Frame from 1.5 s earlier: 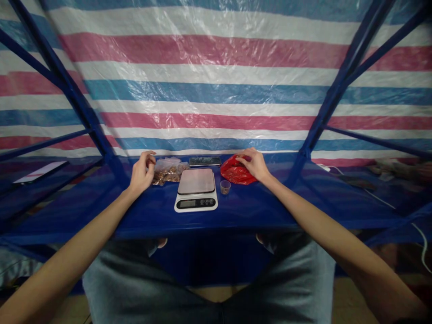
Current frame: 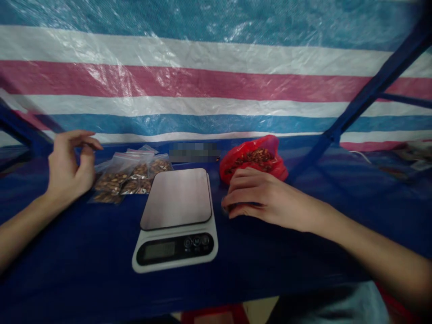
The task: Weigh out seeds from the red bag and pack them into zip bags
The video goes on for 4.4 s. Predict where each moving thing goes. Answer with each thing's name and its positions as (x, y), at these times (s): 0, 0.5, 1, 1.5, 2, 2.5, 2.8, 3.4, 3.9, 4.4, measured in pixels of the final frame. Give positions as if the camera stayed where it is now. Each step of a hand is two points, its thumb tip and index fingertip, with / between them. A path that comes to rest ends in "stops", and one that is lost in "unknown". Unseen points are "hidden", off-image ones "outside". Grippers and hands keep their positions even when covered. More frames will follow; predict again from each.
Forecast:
left hand: (93, 148)/(91, 127) (64, 156)/(66, 141) (62, 157)/(60, 139) (61, 155)/(59, 137) (54, 149)/(55, 139) (53, 149)/(59, 138) (71, 156)/(80, 150) (75, 148)/(91, 156) (170, 160)/(173, 169) (160, 154)/(167, 161)
right hand: (228, 217)/(224, 214) (229, 203)/(228, 208) (247, 157)/(244, 160) (247, 157)/(246, 160) (251, 155)/(246, 156) (250, 154)/(246, 152) (249, 155)/(244, 155) (250, 155)/(243, 157) (247, 154)/(240, 155) (251, 155)/(245, 155)

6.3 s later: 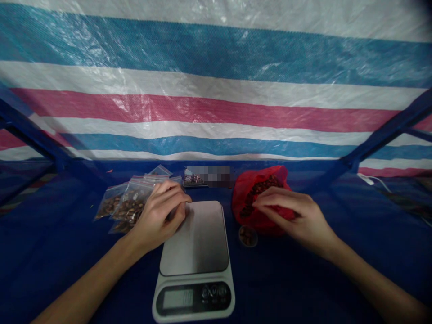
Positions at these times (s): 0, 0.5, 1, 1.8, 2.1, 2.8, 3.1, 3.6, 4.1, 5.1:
smartphone: (207, 176) (207, 176) (209, 179) (208, 190) stops
left hand: (184, 202)/(191, 206) (186, 188)/(191, 176) (200, 191)/(207, 160) (193, 185)/(201, 165) (164, 179)/(176, 177) (169, 195)/(184, 187) (168, 195)/(185, 182) (169, 193)/(186, 179) (170, 193)/(183, 179) (171, 192)/(185, 175)
right hand: (259, 208)/(254, 209) (262, 190)/(256, 188) (262, 191)/(256, 189) (264, 191)/(257, 189) (258, 196)/(254, 183) (270, 189)/(257, 187) (268, 188)/(257, 187) (275, 186)/(268, 186) (262, 198)/(258, 201) (272, 194)/(266, 199)

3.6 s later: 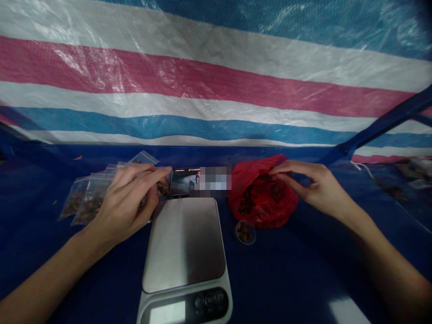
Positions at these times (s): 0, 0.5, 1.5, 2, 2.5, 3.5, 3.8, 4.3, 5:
right hand: (276, 177)/(269, 176) (260, 188)/(256, 192) (272, 185)/(265, 190) (268, 176)/(252, 177) (258, 191)/(249, 192) (275, 185)/(270, 190) (264, 179)/(256, 181) (259, 187)/(255, 190) (275, 171)/(266, 173)

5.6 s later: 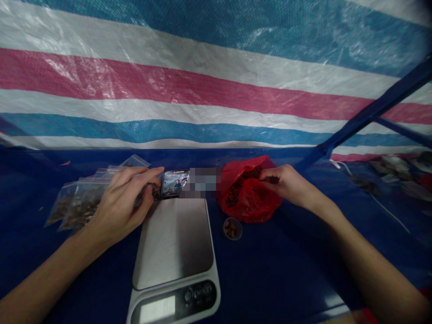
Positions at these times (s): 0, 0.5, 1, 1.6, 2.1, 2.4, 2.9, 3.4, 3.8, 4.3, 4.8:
left hand: (149, 188)/(163, 169) (147, 191)/(164, 172) (145, 190)/(163, 174) (144, 190)/(162, 171) (146, 189)/(163, 171) (146, 189)/(162, 171) (147, 189)/(164, 172) (148, 188)/(162, 172) (144, 187)/(160, 170) (147, 189)/(164, 173) (156, 193)/(171, 191)
right hand: (255, 183)/(260, 189) (251, 180)/(271, 192) (260, 177)/(249, 174) (254, 184)/(247, 181) (230, 231)/(218, 230) (232, 231)/(223, 232) (233, 238)/(224, 233) (238, 222)/(230, 222) (253, 314)/(240, 301) (252, 247)/(247, 252) (260, 277)/(247, 280)

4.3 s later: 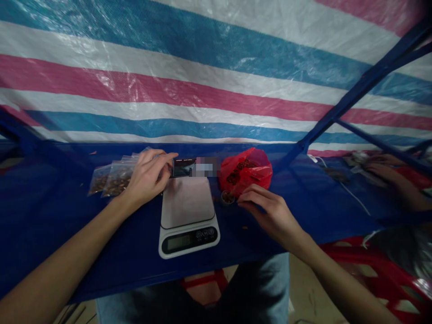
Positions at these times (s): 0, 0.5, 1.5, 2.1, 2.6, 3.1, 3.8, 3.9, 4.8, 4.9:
small clear plastic cup: (228, 198) (228, 198) (228, 198) (228, 198) (228, 198) (228, 198) (228, 198) (228, 198) (223, 190) (217, 188)
left hand: (166, 168)/(178, 156) (172, 170)/(182, 170) (170, 170)/(178, 173) (168, 169)/(175, 172) (161, 164)/(167, 167) (154, 160)/(162, 165) (151, 161)/(160, 164) (152, 161)/(159, 164) (154, 162)/(163, 166) (155, 162)/(163, 167)
right hand: (240, 200)/(237, 204) (246, 223)/(238, 226) (220, 201)/(215, 198) (216, 200)/(214, 200) (229, 183)/(225, 182) (230, 195)/(226, 190) (226, 203)/(219, 189) (230, 223)/(225, 225) (222, 194)/(214, 180) (215, 191)/(209, 173)

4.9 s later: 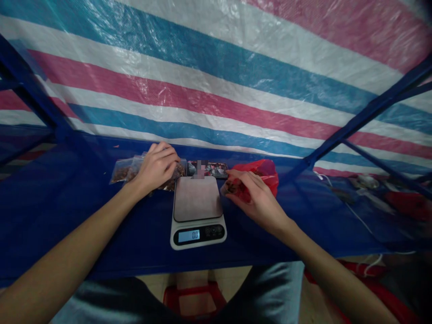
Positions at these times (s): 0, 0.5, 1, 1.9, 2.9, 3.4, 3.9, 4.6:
small clear plastic cup: (229, 189) (207, 197) (207, 197) (208, 196) (275, 173) hidden hidden hidden
left hand: (175, 160)/(180, 165) (174, 159)/(178, 164) (155, 153)/(166, 151) (176, 163)/(176, 155) stops
right hand: (228, 192)/(225, 174) (234, 174)/(230, 164) (252, 168)/(251, 170) (211, 205)/(196, 194) (263, 175)/(265, 177) (259, 172)/(257, 176) (251, 171)/(253, 172) (244, 163)/(251, 171)

